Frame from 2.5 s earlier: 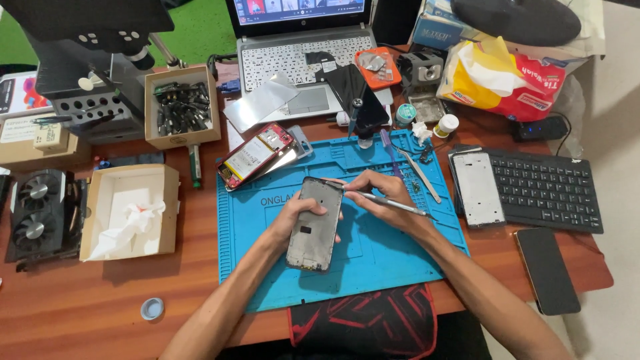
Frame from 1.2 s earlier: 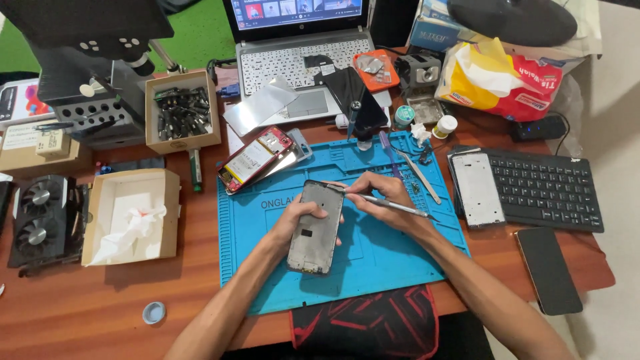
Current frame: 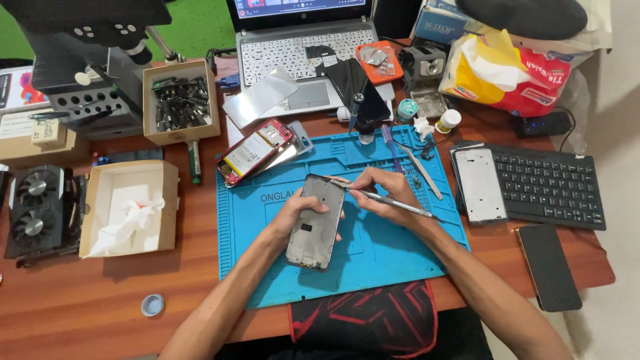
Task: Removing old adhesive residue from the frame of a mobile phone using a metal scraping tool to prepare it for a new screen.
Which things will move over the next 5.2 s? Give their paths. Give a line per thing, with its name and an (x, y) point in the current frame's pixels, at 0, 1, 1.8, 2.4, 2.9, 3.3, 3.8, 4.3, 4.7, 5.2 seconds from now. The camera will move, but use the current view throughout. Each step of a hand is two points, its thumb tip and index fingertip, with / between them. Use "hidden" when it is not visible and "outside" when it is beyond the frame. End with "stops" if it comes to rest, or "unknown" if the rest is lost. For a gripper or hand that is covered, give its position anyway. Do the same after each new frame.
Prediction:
silver metal scraping tool: (386, 200) (386, 203) (388, 196) (388, 191) (385, 196) (386, 197) (381, 205) (385, 194) (375, 193) (368, 208)
left hand: (332, 208)/(333, 190) (325, 207)/(330, 187) (322, 207)/(331, 188) (322, 207)/(333, 186) (326, 207)/(333, 188) (325, 207)/(332, 188) (336, 203)/(340, 185) (344, 210)/(339, 192) (351, 222)/(354, 206) (350, 218)/(353, 205)
right hand: (349, 190)/(350, 188) (353, 190)/(352, 188) (353, 188)/(351, 187) (354, 187)/(350, 185) (350, 189)/(349, 186) (350, 188)/(348, 186) (348, 192)/(350, 191) (358, 172)/(350, 173) (341, 186)/(342, 185) (347, 185)/(351, 183)

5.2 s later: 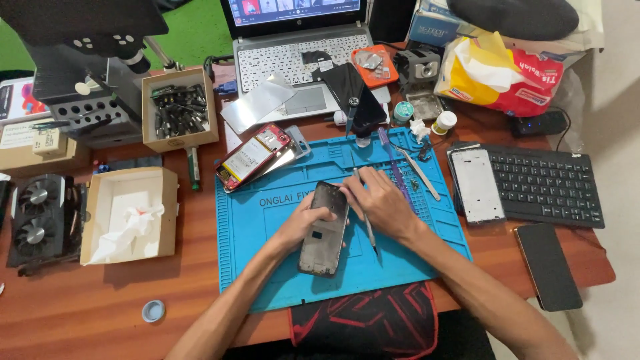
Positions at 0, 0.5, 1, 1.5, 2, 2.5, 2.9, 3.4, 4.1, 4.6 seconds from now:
gray metal phone frame: (324, 229) (319, 226) (310, 219) (310, 221) (308, 223) (309, 226) (323, 232) (323, 231) (322, 229) (311, 222)
silver metal scraping tool: (365, 210) (375, 197) (380, 207) (377, 208) (379, 202) (381, 194) (369, 196) (364, 200) (369, 194) (397, 203)
left hand: (347, 221)/(349, 208) (335, 209)/(345, 181) (324, 201)/(328, 178) (323, 204)/(328, 183) (321, 204)/(328, 186) (324, 211)/(330, 192) (341, 226)/(343, 202) (347, 222)/(344, 195) (339, 215)/(342, 190) (323, 204)/(330, 182)
right hand: (344, 187)/(348, 186) (348, 178)/(359, 189) (347, 195)/(351, 186) (346, 192)/(348, 192) (345, 193)/(346, 190) (349, 187)/(346, 187) (338, 194)/(339, 188) (339, 188)/(345, 188) (348, 177)/(353, 187) (366, 184)/(359, 175)

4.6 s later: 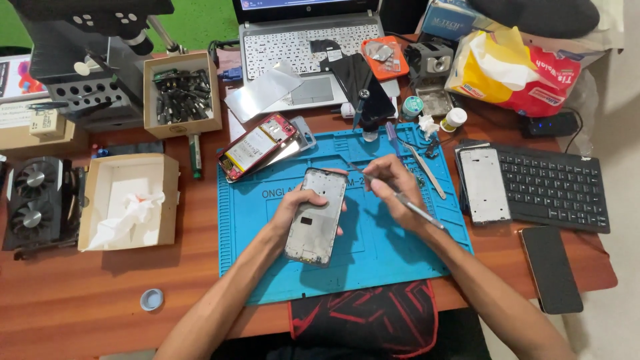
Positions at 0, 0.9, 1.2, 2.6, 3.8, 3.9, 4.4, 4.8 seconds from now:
gray metal phone frame: (316, 216) (328, 213) (329, 214) (322, 213) (321, 208) (320, 208) (319, 215) (320, 216)
silver metal scraping tool: (405, 201) (377, 209) (374, 211) (374, 206) (380, 189) (380, 194) (372, 205) (376, 203)
left hand: (329, 199)/(336, 176) (342, 196)/(340, 175) (340, 196)/(336, 173) (341, 189)/(332, 172) (334, 192)/(344, 164) (334, 194)/(344, 176) (339, 198)/(351, 179) (342, 202)/(351, 184)
right hand: (374, 180)/(367, 170) (355, 193)/(357, 190) (352, 195)/(355, 194) (346, 189)/(348, 185) (363, 175)/(360, 166) (361, 182)/(362, 176) (349, 195)/(351, 192) (353, 193)/(354, 190)

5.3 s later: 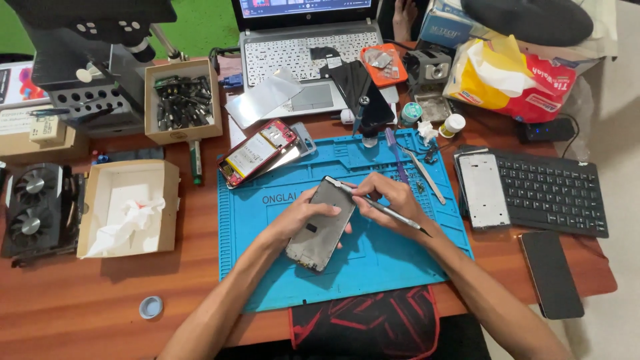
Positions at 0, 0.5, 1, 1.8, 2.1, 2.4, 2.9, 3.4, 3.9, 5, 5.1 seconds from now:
gray metal phone frame: (322, 224) (320, 231) (320, 235) (331, 167) (318, 165) (310, 178) (310, 188) (295, 181) (295, 182) (290, 181) (290, 181)
silver metal scraping tool: (378, 206) (384, 198) (395, 190) (405, 183) (374, 193) (371, 193) (370, 194) (395, 199) (381, 216) stops
left hand: (348, 211)/(353, 189) (347, 219)/(348, 202) (355, 231)/(353, 208) (344, 200)/(343, 170) (335, 189)/(343, 179) (338, 195)/(345, 175) (352, 198)/(345, 174) (324, 186)/(326, 165) (328, 187)/(327, 163) (319, 186)/(328, 168) (321, 187)/(324, 167)
right hand: (353, 197)/(354, 194) (359, 195)/(358, 194) (368, 183)/(361, 187) (375, 162)/(375, 170) (351, 185)/(354, 192) (351, 186)/(355, 191) (353, 185)/(358, 192) (381, 175)/(367, 173) (354, 198)/(355, 192) stops

